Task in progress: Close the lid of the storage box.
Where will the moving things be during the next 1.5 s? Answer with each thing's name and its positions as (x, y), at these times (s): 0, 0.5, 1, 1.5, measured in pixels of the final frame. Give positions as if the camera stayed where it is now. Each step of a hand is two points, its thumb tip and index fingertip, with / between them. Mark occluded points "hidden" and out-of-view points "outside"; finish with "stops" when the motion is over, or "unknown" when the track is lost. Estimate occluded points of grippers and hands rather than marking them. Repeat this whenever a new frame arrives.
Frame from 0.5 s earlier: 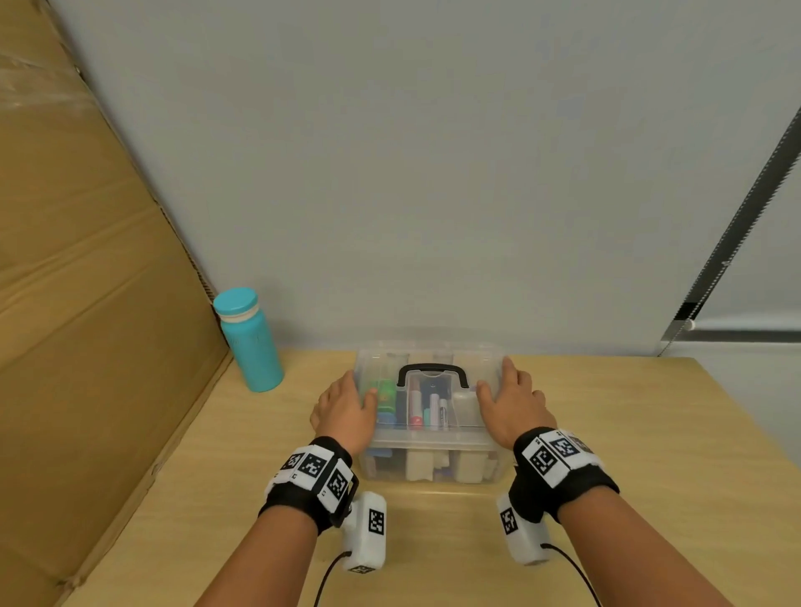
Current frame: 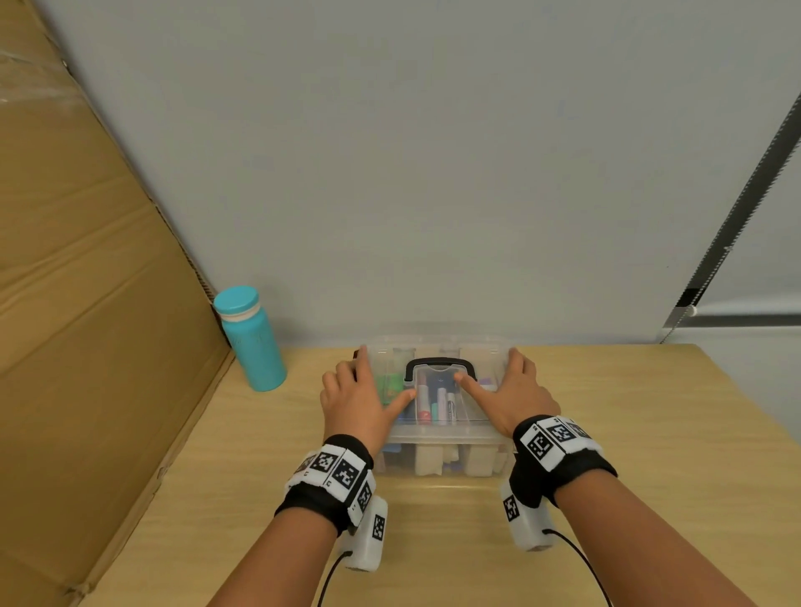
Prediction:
left hand: (413, 387)/(357, 345) (407, 388)/(355, 371) (404, 384)/(358, 369) (422, 386)/(371, 355)
right hand: (458, 376)/(509, 350) (456, 378)/(509, 348) (455, 379)/(528, 352) (456, 376)/(519, 360)

